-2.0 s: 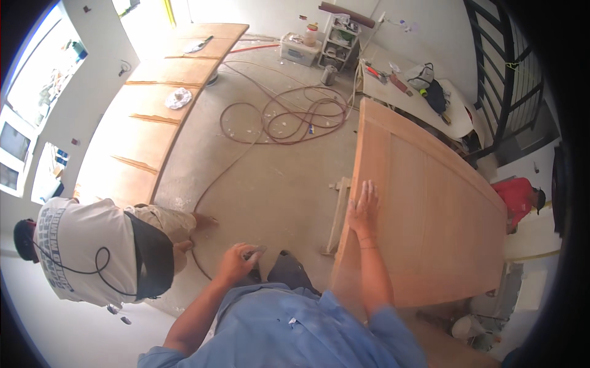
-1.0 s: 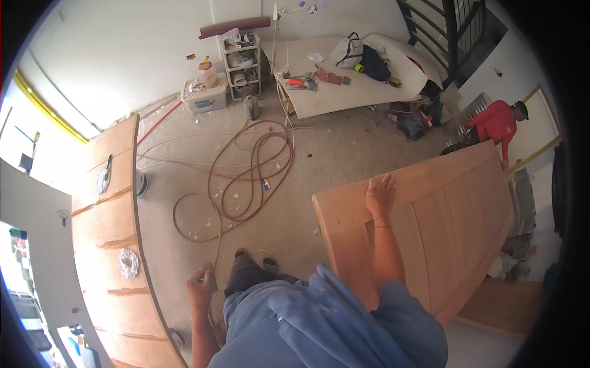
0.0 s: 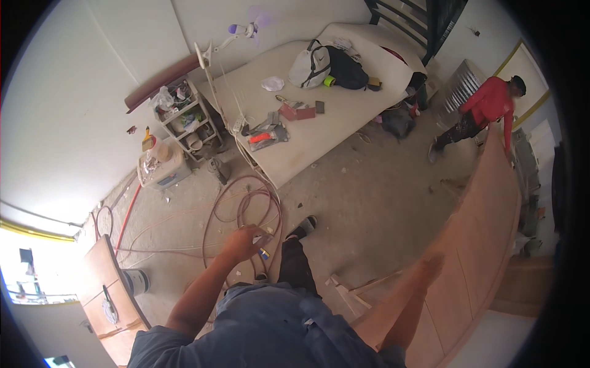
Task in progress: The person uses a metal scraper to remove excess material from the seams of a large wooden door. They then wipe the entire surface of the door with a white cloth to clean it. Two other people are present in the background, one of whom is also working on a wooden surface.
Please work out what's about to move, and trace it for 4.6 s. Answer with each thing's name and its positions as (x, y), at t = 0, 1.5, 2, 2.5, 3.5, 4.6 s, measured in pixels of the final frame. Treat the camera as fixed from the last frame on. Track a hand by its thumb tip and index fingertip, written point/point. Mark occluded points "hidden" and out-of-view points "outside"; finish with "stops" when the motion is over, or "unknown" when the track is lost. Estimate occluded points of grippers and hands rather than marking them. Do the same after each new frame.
metal scraper: (262, 239) (420, 144) (402, 155) (344, 119) (343, 106) (343, 106)
white cloth: (272, 84) (272, 84) (272, 84) (272, 84) (272, 84) (259, 98)
left hand: (265, 240)/(263, 236) (414, 149)/(417, 158) (389, 163)/(387, 164) (334, 134)/(333, 136) (386, 112)/(393, 127) (254, 98)/(244, 104)
right hand: (428, 255)/(442, 254) (413, 150)/(403, 151) (394, 171)/(396, 175) (377, 228)/(377, 233) (399, 114)/(384, 115) (392, 219)/(387, 228)

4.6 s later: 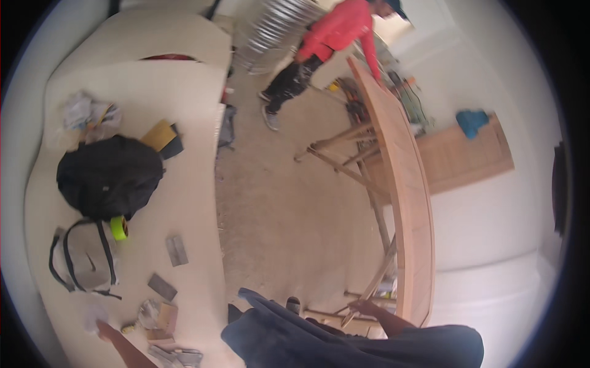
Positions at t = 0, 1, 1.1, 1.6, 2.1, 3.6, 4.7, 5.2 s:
white cloth: (96, 320) (462, 328) (446, 338) (437, 350) (412, 266) (438, 345) (447, 343) (447, 338)
left hand: (88, 315)/(91, 325) (402, 327)/(412, 306) (383, 333)/(396, 312) (258, 284)/(247, 280) (233, 275)/(228, 272) (389, 292)/(400, 278) (306, 305)/(306, 288) (312, 294)/(307, 281)
right hand: (345, 303)/(342, 304) (404, 318)/(397, 307) (390, 318)/(380, 312) (393, 352)/(401, 348) (383, 246)/(387, 241) (372, 367)/(380, 367) (382, 340)/(396, 329) (386, 345)/(392, 341)

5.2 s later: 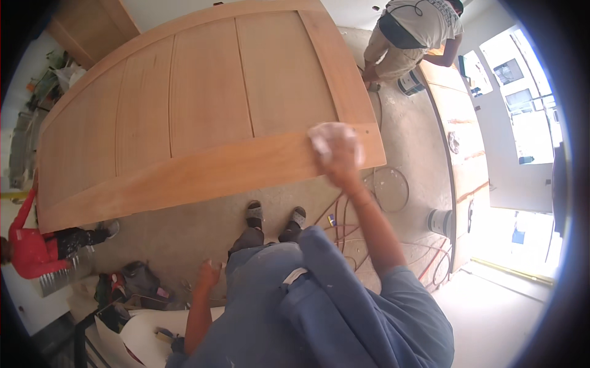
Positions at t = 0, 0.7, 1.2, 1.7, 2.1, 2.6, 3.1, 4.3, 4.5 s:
white cloth: (334, 144) (412, 227) (387, 217) (345, 149) (319, 70) (316, 40) (352, 134) (339, 162) (291, 175)
left hand: (221, 263)/(213, 257) (380, 239)/(392, 193) (397, 235)/(391, 220) (355, 163)/(357, 137) (336, 79)/(327, 60) (332, 50)/(320, 34) (363, 131)/(344, 112) (320, 135)/(296, 136) (282, 163)/(256, 177)
right hand: (325, 156)/(324, 138) (420, 252)/(420, 237) (382, 238)/(378, 222) (408, 204)/(403, 191) (414, 203)/(409, 197) (424, 164)/(419, 163) (407, 122)/(402, 123) (377, 76)/(371, 78) (378, 78)/(374, 80)

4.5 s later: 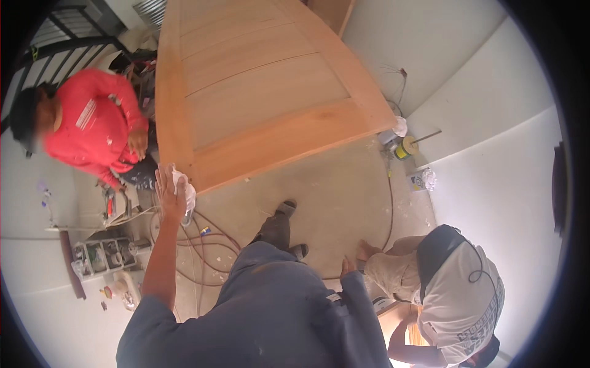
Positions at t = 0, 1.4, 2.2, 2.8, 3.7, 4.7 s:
white cloth: (179, 192) (381, 133) (347, 75) (341, 72) (193, 196) (186, 151)
left hand: (183, 184)/(173, 170) (397, 141)/(399, 120) (362, 77)/(358, 60) (364, 74)/(352, 56) (204, 176)/(180, 173) (203, 152)/(196, 129)
right hand: (345, 257)/(347, 253) (389, 205)/(388, 203) (378, 157)/(382, 135) (377, 175)/(380, 151) (309, 187)/(303, 158) (200, 217)/(211, 194)

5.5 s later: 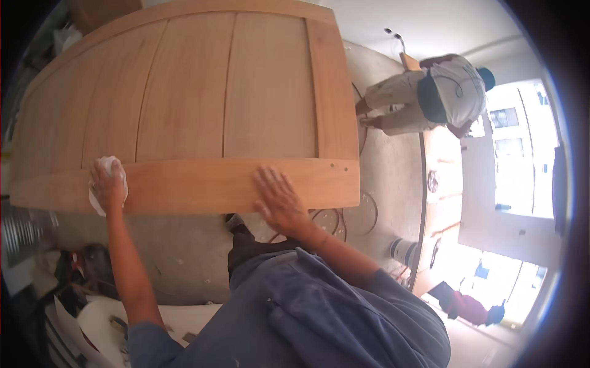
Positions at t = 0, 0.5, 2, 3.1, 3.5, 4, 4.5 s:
white cloth: (108, 185) (129, 187) (110, 177) (127, 192) (96, 184) (59, 190) (172, 195)
left hand: (114, 163)/(95, 160) (147, 170)/(120, 161) (123, 170)/(114, 160) (142, 191)/(126, 166) (112, 174)/(91, 161) (71, 177)/(70, 173) (184, 203)/(174, 175)
right hand: (259, 202)/(260, 173) (320, 186)/(340, 171) (316, 172)/(332, 157) (300, 159)/(330, 153) (314, 167)/(341, 160) (300, 170)/(324, 160) (287, 162)/(317, 156)

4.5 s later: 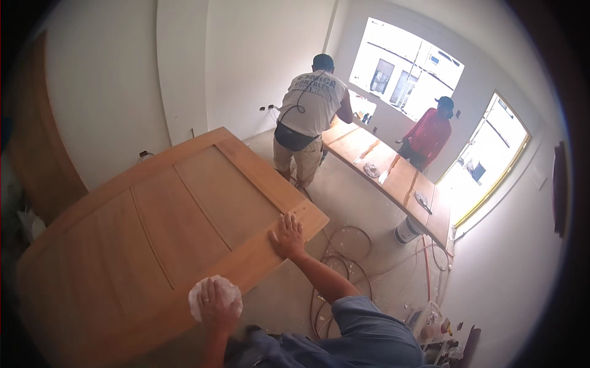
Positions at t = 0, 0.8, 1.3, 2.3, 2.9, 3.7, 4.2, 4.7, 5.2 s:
white cloth: (215, 300) (156, 319) hidden (128, 339) (127, 336) (136, 341) (92, 354) (74, 367) (67, 367)
left hand: (227, 301)/(207, 285) (173, 312)/(150, 301) unknown
right hand: (271, 233)/(285, 216) (288, 227)/(303, 213) (229, 262)/(251, 244) (205, 269)/(219, 248) (195, 278)/(207, 256) (173, 320)/(172, 298) (160, 355)/(153, 334) (121, 333)/(115, 316) (116, 331)/(112, 312)

